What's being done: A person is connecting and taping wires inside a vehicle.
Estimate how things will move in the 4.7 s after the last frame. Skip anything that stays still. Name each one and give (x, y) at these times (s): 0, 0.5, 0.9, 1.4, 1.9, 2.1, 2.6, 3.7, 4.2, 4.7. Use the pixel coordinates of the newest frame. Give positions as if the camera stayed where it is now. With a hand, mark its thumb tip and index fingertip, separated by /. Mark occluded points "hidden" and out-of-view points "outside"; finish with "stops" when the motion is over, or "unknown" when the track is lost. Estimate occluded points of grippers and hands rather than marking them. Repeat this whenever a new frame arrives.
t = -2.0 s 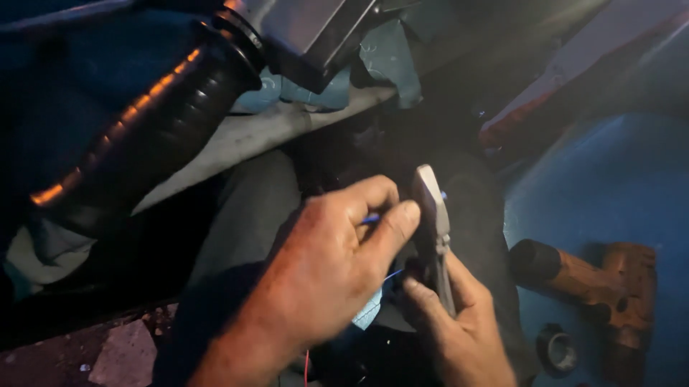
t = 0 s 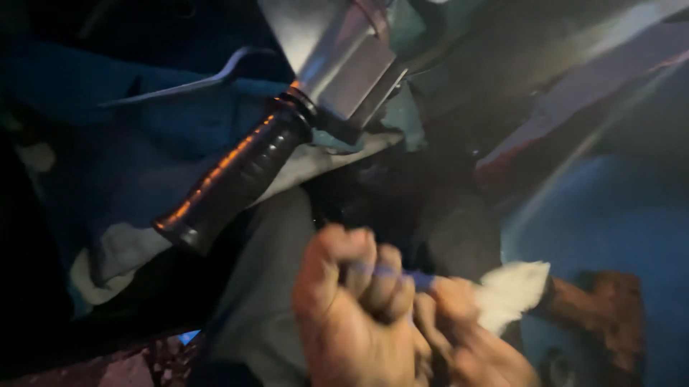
metal pliers: (490, 304) (542, 343) (601, 385) (601, 385) (601, 385) hidden hidden hidden hidden hidden
short blue wire: (415, 279) (412, 264) (407, 235) (496, 284) (479, 331) (469, 355) outside hidden hidden hidden
bundle of red, black and blue wires: (431, 379) (431, 379) (431, 379) (431, 379) (364, 359) (371, 328) (348, 353) (301, 353) (304, 352) (311, 340)
left hand: (379, 245)/(349, 303) (366, 222)/(350, 276) (365, 229)/(363, 269) (472, 308)/(460, 270) outside (396, 368)/(405, 360) (364, 354)/(375, 340) (390, 368)/(395, 359) (393, 378)/(399, 370) (413, 366)/(395, 353)

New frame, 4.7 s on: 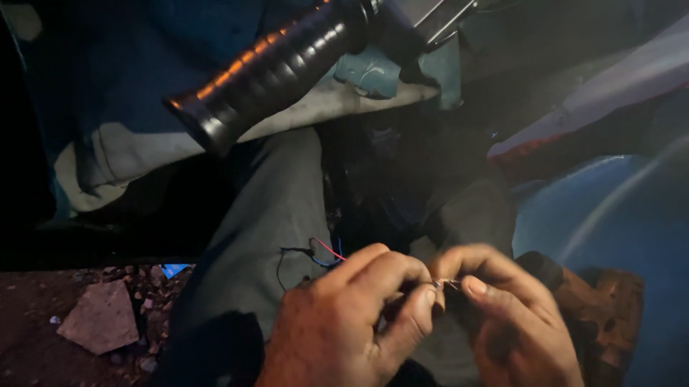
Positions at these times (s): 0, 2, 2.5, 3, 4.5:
bundle of red, black and blue wires: (332, 256) hidden hidden (346, 254) (330, 264)
left hand: (440, 303)/(417, 290) (428, 290)/(430, 295) (444, 324)/(445, 326) unknown

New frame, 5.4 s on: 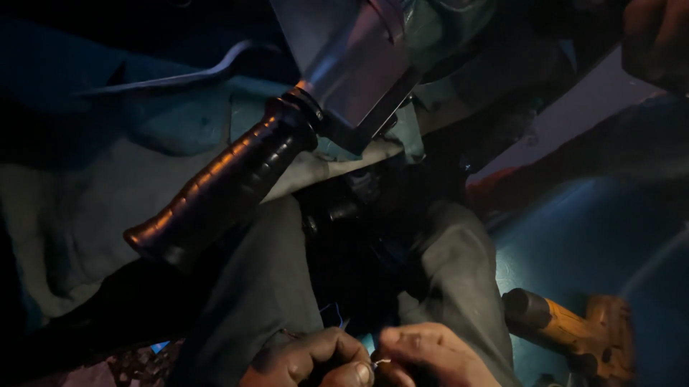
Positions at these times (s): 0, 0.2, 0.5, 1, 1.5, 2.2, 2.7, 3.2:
bundle of red, black and blue wires: (340, 322) (335, 322) (340, 317) (359, 319) (376, 335) (354, 334) (375, 319) (325, 292)
left hand: (355, 350)/(351, 359) (348, 362)/(347, 368) (357, 360)/(361, 372) (366, 350)/(371, 358) (372, 350)/(369, 350) (353, 352)/(364, 349) (363, 338)/(362, 334) (366, 346)/(356, 315)
right hand: (414, 322)/(412, 323) (422, 324)/(433, 311) (382, 344)/(390, 335) (403, 337)/(418, 313) (396, 330)/(400, 332) (393, 364)/(381, 337) (402, 331)/(412, 282) (401, 335)/(419, 263)

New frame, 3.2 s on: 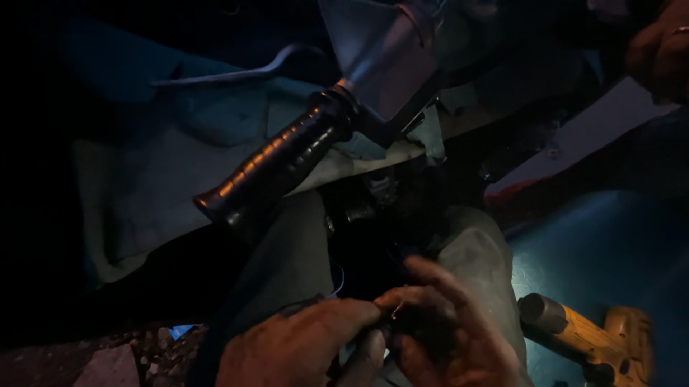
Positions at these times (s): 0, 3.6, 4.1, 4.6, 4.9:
short blue wire: hidden hidden hidden (350, 349) (367, 345)
bundle of red, black and blue wires: (339, 290) hidden hidden (371, 334) (352, 326)
roll of black electrical tape: hidden hidden (550, 386) (446, 369) (364, 355)
right hand: (410, 335)/(430, 267) (477, 338)/(475, 330) outside outside/(419, 386) (374, 375)/(378, 360)

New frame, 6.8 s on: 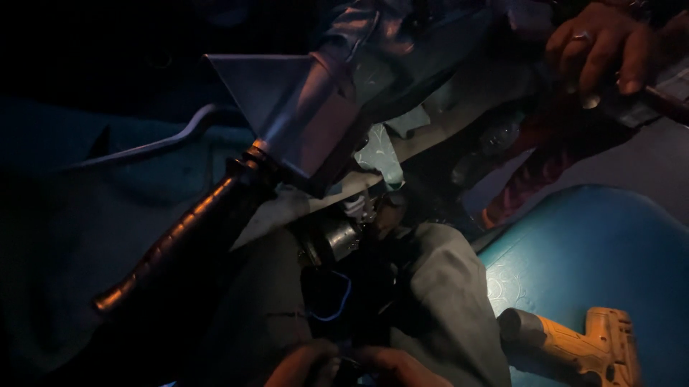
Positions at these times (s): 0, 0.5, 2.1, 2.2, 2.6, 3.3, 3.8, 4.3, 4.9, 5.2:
bundle of red, black and blue wires: (332, 312) (341, 298) (346, 285) (352, 289) (345, 289) (338, 294) (356, 292) (379, 288) (344, 268) (352, 269)
roll of black electrical tape: (355, 368) (366, 351) hidden hidden (387, 352) (414, 316) (380, 359) (407, 351) (394, 353) (432, 312)
left hand: (330, 355)/(329, 357) (339, 326)/(343, 319) (356, 351)/(373, 319) (354, 356)/(371, 324) (353, 332)/(359, 305) (350, 351)/(362, 315) (349, 341)/(352, 302) (384, 326)/(389, 309) (371, 316)/(367, 299) (360, 326)/(374, 303)
right hand: (386, 351)/(387, 316) (396, 362)/(390, 346) unknown

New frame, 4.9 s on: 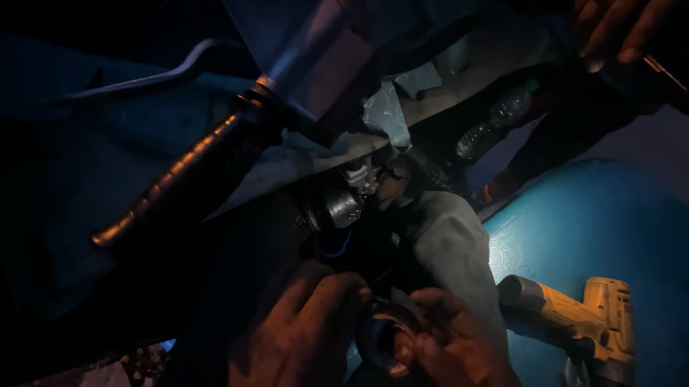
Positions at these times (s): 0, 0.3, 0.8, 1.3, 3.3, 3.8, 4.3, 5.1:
bundle of red, black and blue wires: (339, 254) (347, 254) (361, 254) hidden hidden hidden (346, 281) (322, 260)
roll of black electrical tape: (388, 340) (428, 299) (394, 278) (410, 281) hidden hidden (406, 339) (409, 331)
left hand: (366, 302)/(362, 285) (355, 312)/(369, 289) (375, 298)/(375, 288) (380, 307)/(386, 272) unknown
right hand: (426, 334)/(425, 300) (477, 343)/(460, 270) (411, 327)/(416, 277) (432, 337)/(427, 299) unknown

